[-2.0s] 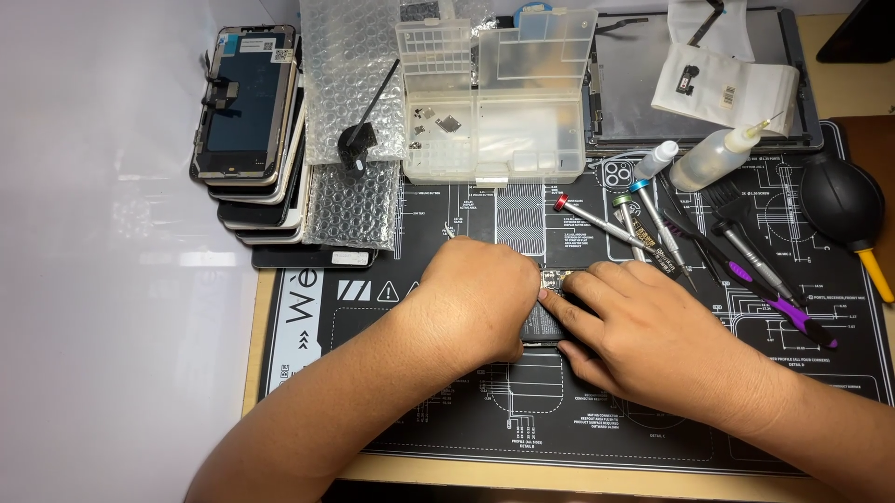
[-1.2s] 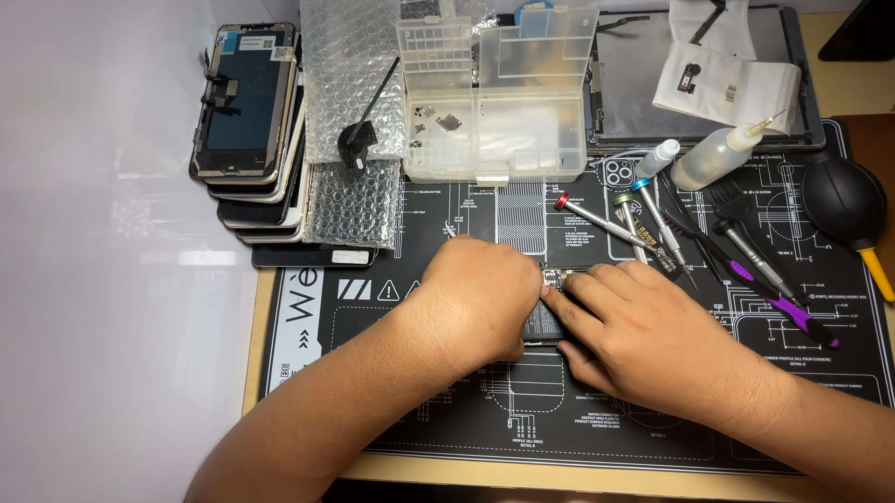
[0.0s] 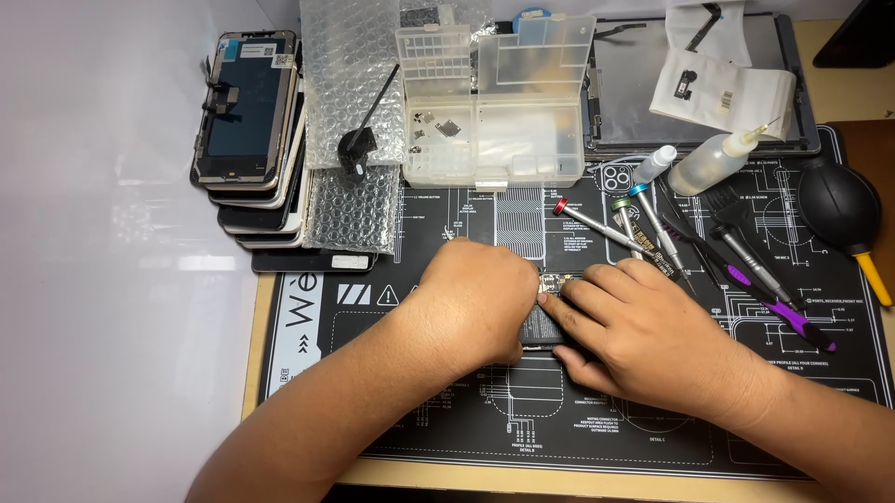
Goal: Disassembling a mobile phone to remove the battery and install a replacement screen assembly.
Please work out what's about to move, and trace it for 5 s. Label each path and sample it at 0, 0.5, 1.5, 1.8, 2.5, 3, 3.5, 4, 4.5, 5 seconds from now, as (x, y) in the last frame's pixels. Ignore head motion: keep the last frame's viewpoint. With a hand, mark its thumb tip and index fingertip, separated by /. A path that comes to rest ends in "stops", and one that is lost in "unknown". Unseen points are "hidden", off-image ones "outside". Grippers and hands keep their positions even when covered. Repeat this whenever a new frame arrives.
left hand: (518, 342)/(510, 309) (514, 336)/(512, 311) (512, 328)/(513, 308) (513, 334)/(510, 306) (529, 336)/(526, 262) (530, 338)/(523, 255) (532, 279)/(522, 250) (538, 269)/(520, 251) (516, 344)/(515, 275) (500, 313)/(505, 282)
right hand: (554, 350)/(547, 297) (553, 351)/(546, 297) (557, 359)/(547, 300) (555, 358)/(546, 302) (559, 364)/(551, 303) (560, 359)/(549, 304) (559, 359)/(546, 300) (569, 310)/(571, 305) (547, 306)/(552, 308) (546, 304)/(560, 306)

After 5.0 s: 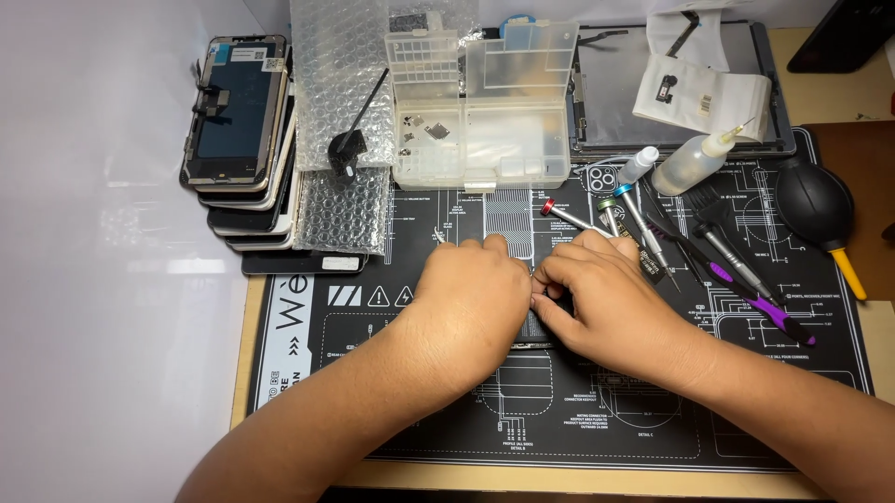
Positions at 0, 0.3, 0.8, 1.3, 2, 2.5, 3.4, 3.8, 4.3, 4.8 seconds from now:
left hand: (490, 310)/(495, 280) (497, 305)/(497, 283) (498, 309)/(505, 293) (499, 315)/(502, 294) (499, 313)/(504, 288) (505, 343)/(504, 283) (504, 330)/(507, 285) (506, 347)/(505, 282) (505, 338)/(510, 280) (510, 351)/(504, 279)
right hand: (535, 300)/(549, 302) (539, 302)/(548, 300) (539, 299)/(551, 300) (565, 296)/(568, 265) (564, 355)/(542, 274) (563, 356)/(542, 277) (552, 335)/(548, 305) (547, 341)/(547, 306) stops

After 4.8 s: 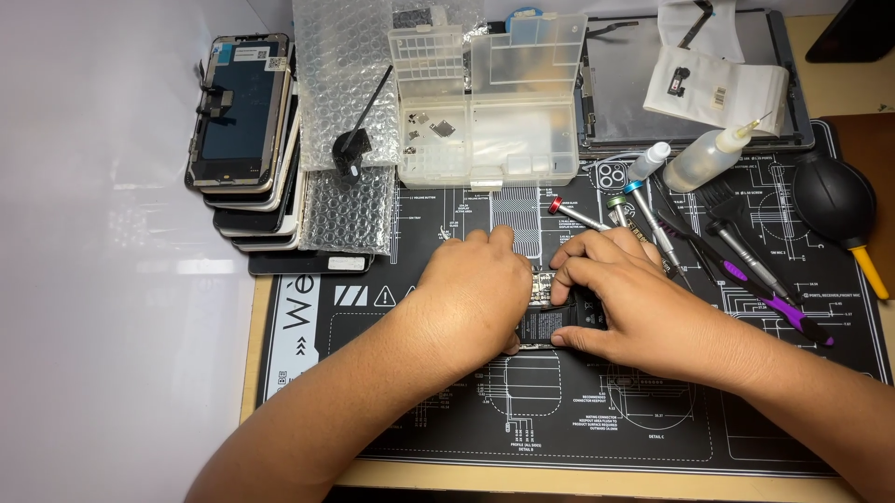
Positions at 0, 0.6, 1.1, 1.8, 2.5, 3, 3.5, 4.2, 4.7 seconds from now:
black L-shaped phone battery: (545, 324) (544, 325) (563, 314) (569, 323) (587, 251) (585, 231) (473, 226) (442, 274) (475, 255)
left hand: (517, 351)/(512, 278) (528, 306)/(502, 290) (552, 332)/(539, 311) (544, 328)/(557, 295) (589, 270)/(584, 248) (591, 256)/(584, 203) (462, 243)/(466, 190) (421, 290)/(423, 247) (411, 277)/(437, 284)
right hand: (554, 345)/(558, 307) (558, 341)/(557, 303) (570, 329)/(568, 304) (599, 336)/(589, 300) (595, 285)/(601, 282) (591, 272)/(612, 219) (602, 248)/(606, 224) (596, 249)/(601, 243) (592, 251)/(597, 245)

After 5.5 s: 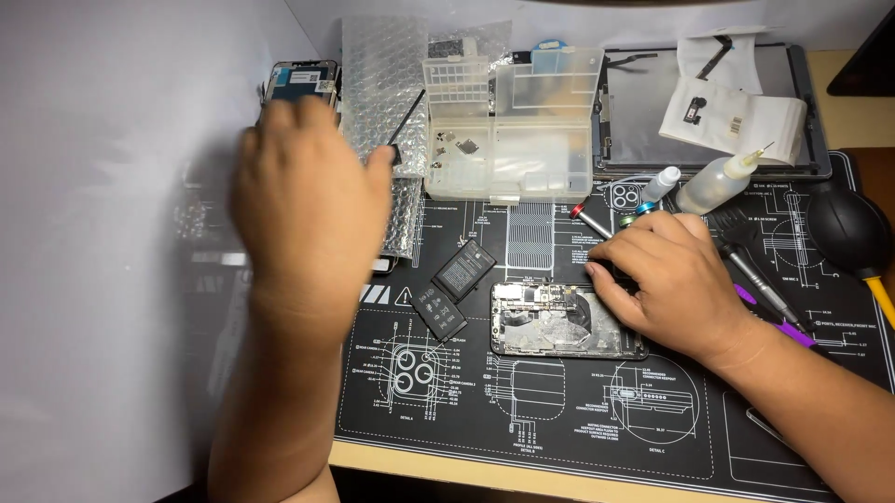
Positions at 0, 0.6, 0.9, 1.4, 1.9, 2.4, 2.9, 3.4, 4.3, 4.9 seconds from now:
replacement phone screen assembly: (298, 87) (299, 107) (300, 110) (298, 105) (297, 96) (445, 110) (618, 197) (618, 212) (630, 206) (667, 253)
left hand: (385, 152)/(324, 136) (325, 143)/(259, 132) (333, 145)/(263, 128) (344, 150)/(251, 113) (327, 139)/(251, 103) (462, 172)/(384, 120) (649, 280)/(573, 167) (629, 254)/(603, 197) (564, 238)/(590, 190) (537, 234)/(558, 221)
right hand: (593, 267)/(599, 262) (572, 369)/(565, 268) (569, 365)/(565, 274) (565, 364)/(567, 275) (565, 363)/(567, 274) (569, 353)/(568, 258) (658, 263)/(601, 206) (651, 239)/(605, 213) (637, 237)/(620, 206) (674, 268)/(673, 245)

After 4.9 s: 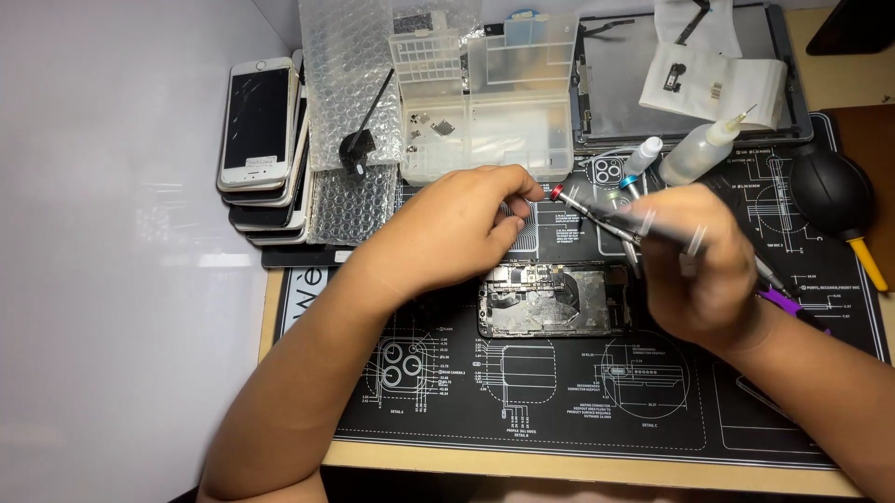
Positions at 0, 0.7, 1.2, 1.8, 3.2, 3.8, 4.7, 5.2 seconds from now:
replacement phone screen assembly: (646, 228) (573, 273) (577, 272) (570, 293) (567, 259) (558, 260) (568, 254) (569, 251)
thin black strip: hidden hidden hidden (538, 214) (339, 100) stops
left hand: (513, 216)/(535, 201) (464, 230)/(546, 210) (534, 288)/(525, 287) (474, 225)/(492, 223) (524, 230)/(496, 242) (491, 279)/(521, 255) (484, 262)/(508, 271) (499, 262)/(512, 264)
right hand: (654, 242)/(652, 219) (628, 256)/(597, 259) (601, 272)/(570, 258) (602, 272)/(573, 271) (602, 260)/(606, 251) (584, 259)/(581, 255) (592, 357)/(573, 314) (553, 306)/(528, 280)

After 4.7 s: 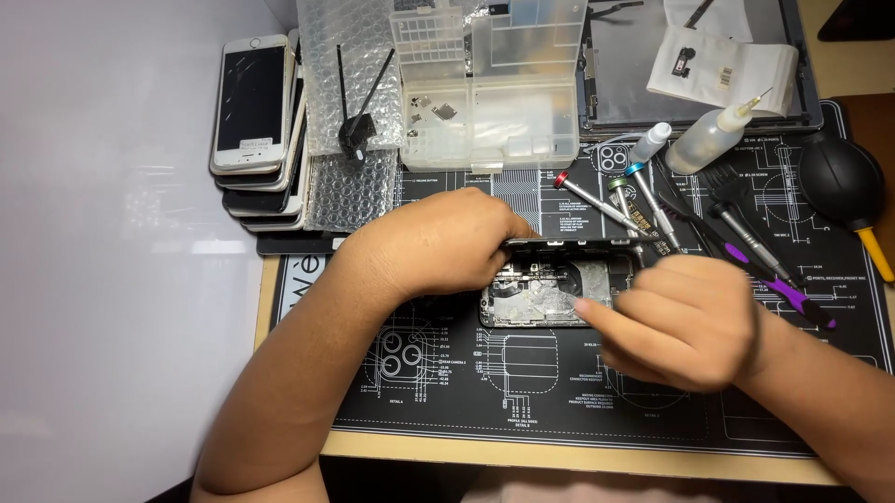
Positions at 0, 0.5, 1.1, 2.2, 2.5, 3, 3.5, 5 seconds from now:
left hand: (490, 251)/(513, 261) (505, 251)/(518, 253) stops
right hand: (602, 349)/(583, 305) (560, 296)/(535, 269) (552, 300)/(536, 277) (555, 298)/(541, 283) (552, 294)/(535, 280) stops

